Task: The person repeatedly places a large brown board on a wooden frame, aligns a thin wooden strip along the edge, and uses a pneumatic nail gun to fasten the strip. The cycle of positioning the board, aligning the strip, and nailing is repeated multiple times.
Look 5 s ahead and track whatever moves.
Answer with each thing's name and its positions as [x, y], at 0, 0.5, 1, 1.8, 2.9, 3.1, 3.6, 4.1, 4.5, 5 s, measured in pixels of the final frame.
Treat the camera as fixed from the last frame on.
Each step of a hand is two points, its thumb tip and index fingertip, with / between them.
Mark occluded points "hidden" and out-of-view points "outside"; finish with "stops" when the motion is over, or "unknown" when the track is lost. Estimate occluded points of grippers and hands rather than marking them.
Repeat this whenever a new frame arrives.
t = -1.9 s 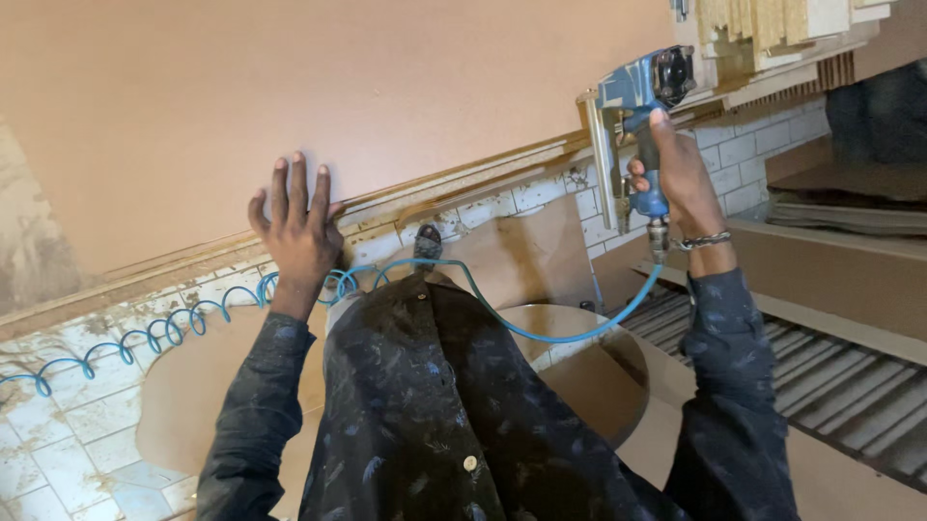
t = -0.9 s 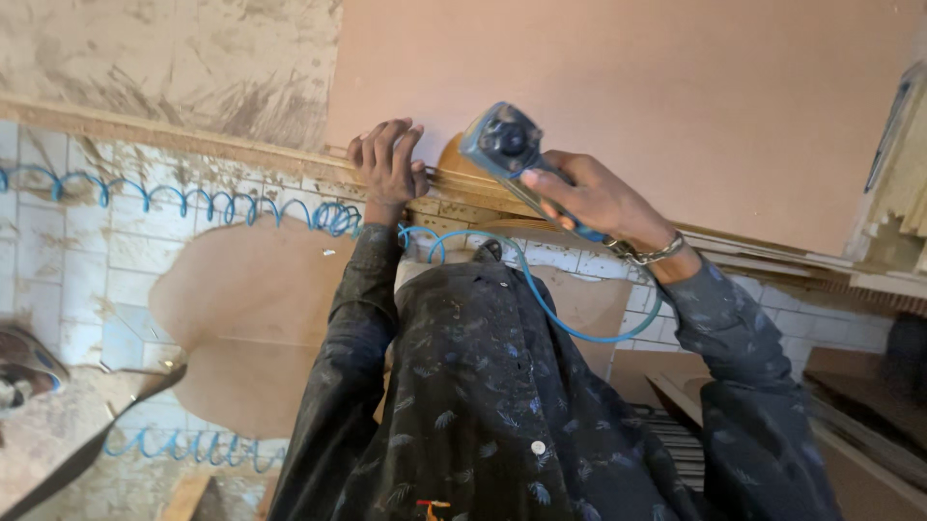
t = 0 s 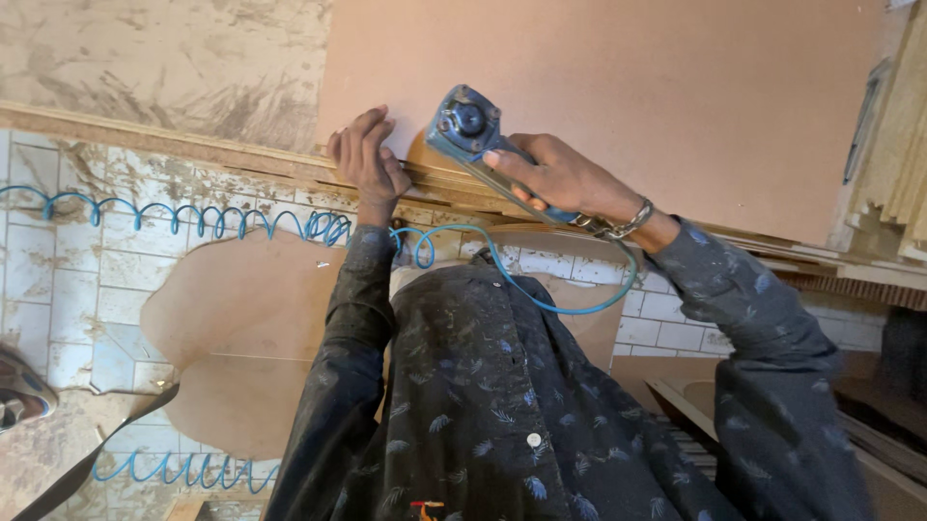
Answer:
blue pneumatic nail gun: [475, 142] [620, 202] [705, 218] [639, 192] [588, 134] [439, 67] outside stops
large brown board: [594, 84] [594, 84] [594, 84] [594, 84] [594, 84] [594, 84] [594, 84] [594, 84] outside [579, 61]
left hand: [384, 144]/[388, 121] [380, 152]/[382, 134] [373, 158]/[378, 145] [375, 157]/[380, 145] [390, 162]/[390, 136] [391, 155]/[398, 157] [292, 167]/[289, 162] [353, 137]/[324, 120] [341, 131]/[311, 153] [378, 347]/[375, 338]
right hand: [490, 157]/[509, 185] [628, 217]/[620, 230] [718, 224]/[685, 244] [647, 196]/[635, 231] [574, 164]/[590, 147] [419, 113]/[452, 37] [274, 186]/[260, 176] [480, 292]/[484, 286] [548, 259]/[527, 238] [629, 318]/[623, 278]

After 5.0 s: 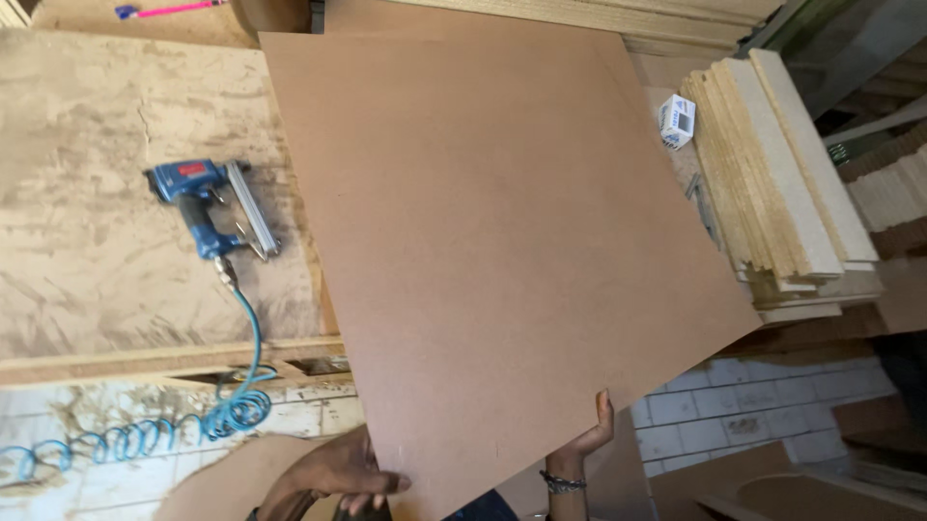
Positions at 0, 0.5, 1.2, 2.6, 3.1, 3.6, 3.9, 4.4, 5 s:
large brown board: [492, 224] [490, 340] [520, 328] [519, 155] [520, 153] [518, 154] [510, 152] [521, 183] [510, 186]
left hand: [401, 483]/[396, 475] outside [441, 401]/[448, 386] [321, 317]/[308, 295] [310, 310]/[301, 290] [316, 307]/[311, 291] [310, 307]/[306, 292] [337, 309]/[318, 304] [477, 336]/[482, 309]
right hand: [605, 393]/[589, 363] [666, 430]/[630, 388] [718, 429]/[720, 387] [670, 211]/[677, 209] [664, 203]/[677, 202] [664, 207]/[680, 203] [664, 206]/[676, 204] [672, 209]/[696, 194] [663, 207]/[673, 209]

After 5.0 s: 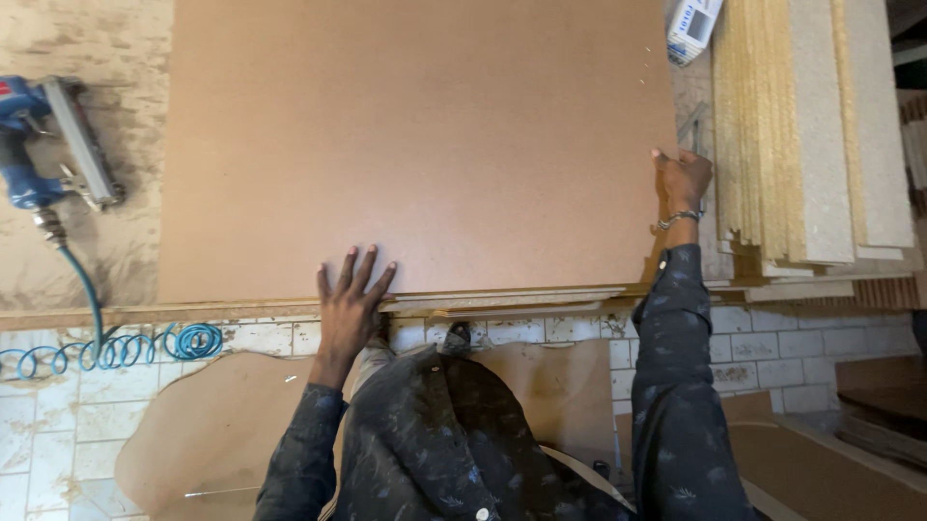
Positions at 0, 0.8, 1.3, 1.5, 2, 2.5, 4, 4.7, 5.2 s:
large brown board: [417, 116] [417, 116] [417, 116] [417, 116] [417, 116] [379, 147] [401, 157] [396, 171] [396, 171]
thin pale wooden strip: [873, 113] [867, 63] [706, 193] [585, 171] [448, 369] [450, 364] [438, 305] [421, 305] [444, 295]
left hand: [388, 295]/[394, 265] [379, 286]/[382, 260] [525, 205]/[547, 200] [527, 215]/[509, 205] [380, 329]/[386, 309] [323, 291]/[352, 278] [227, 309]/[245, 292] [235, 301]/[243, 292] [263, 301]/[243, 291]
right hand: [650, 143]/[665, 145] [841, 150]/[926, 124] [661, 295]/[634, 256] [465, 324]/[477, 279] [493, 384]/[493, 371] [513, 389]/[516, 368] [608, 291]/[613, 285] [613, 287]/[614, 286] [620, 279]/[622, 278]

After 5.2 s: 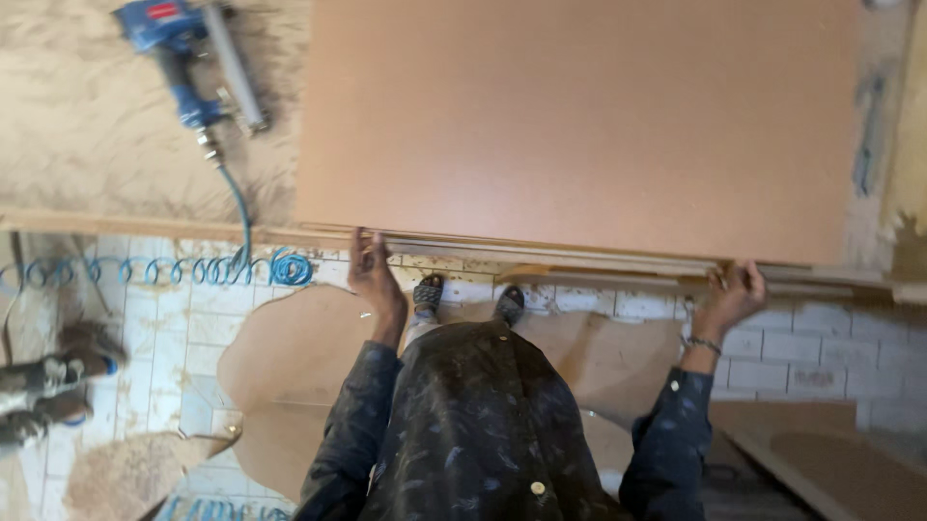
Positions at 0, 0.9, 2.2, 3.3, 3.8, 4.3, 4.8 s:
blue pneumatic nail gun: [185, 58] [185, 58] [185, 58] [325, 84] [731, 265] [764, 277] [644, 250]
thin pale wooden strip: [558, 249] [548, 249] [555, 249] [531, 255] stops
left hand: [380, 235]/[360, 223] [363, 228]/[363, 227] [367, 223]/[367, 221] [408, 216]/[382, 186] [598, 354]/[619, 320] [509, 246]/[505, 193] [494, 237]/[494, 197]
right hand: [741, 255]/[744, 254] [739, 255]/[745, 259] [742, 256]/[748, 252] [539, 286]/[586, 259] [758, 288]/[705, 263] [786, 274]/[755, 299] [679, 272]/[656, 287]

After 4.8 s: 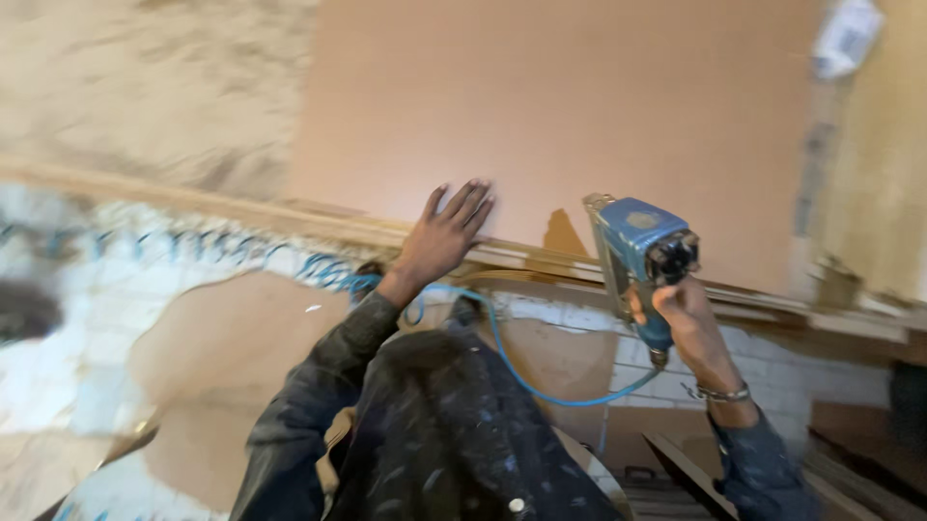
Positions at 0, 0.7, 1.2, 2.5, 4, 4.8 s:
blue pneumatic nail gun: [643, 263] [449, 218] [444, 206] [464, 206] [579, 241] [621, 234]
left hand: [478, 238]/[483, 198] [377, 224]/[395, 188] [380, 235]/[371, 219] [373, 222]/[365, 216] [365, 233]/[360, 226] [361, 230]/[355, 228]
right hand: [664, 287]/[635, 300] [469, 215]/[483, 258] [459, 207]/[470, 235] [476, 204]/[493, 241] [604, 230]/[575, 267] [636, 227]/[608, 260]

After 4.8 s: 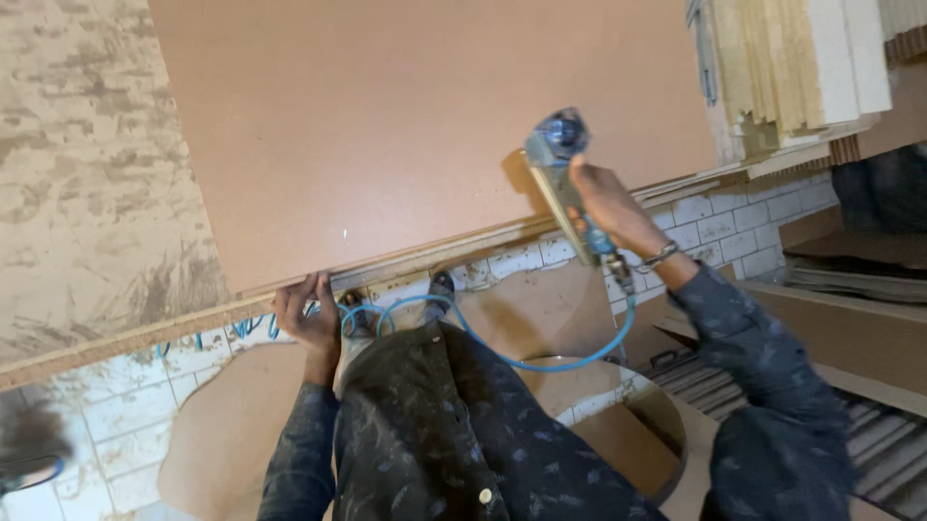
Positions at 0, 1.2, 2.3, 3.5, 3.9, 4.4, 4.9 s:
blue pneumatic nail gun: [565, 174] outside stops
large brown board: [435, 101] [435, 101] [431, 180] [435, 220] [486, 209] [415, 49] [438, 24]
left hand: [324, 276]/[317, 276] [205, 281]/[204, 298] [364, 431]/[335, 471] [221, 395]/[170, 394] [146, 395]/[145, 392] [195, 295]/[167, 281] [217, 264]/[190, 252]
right hand: [575, 161]/[562, 200] [450, 331]/[455, 317] [579, 296]/[569, 263] [762, 228]/[735, 211] [763, 155]/[760, 145] [630, 94]/[651, 46] [630, 62]/[645, 47]

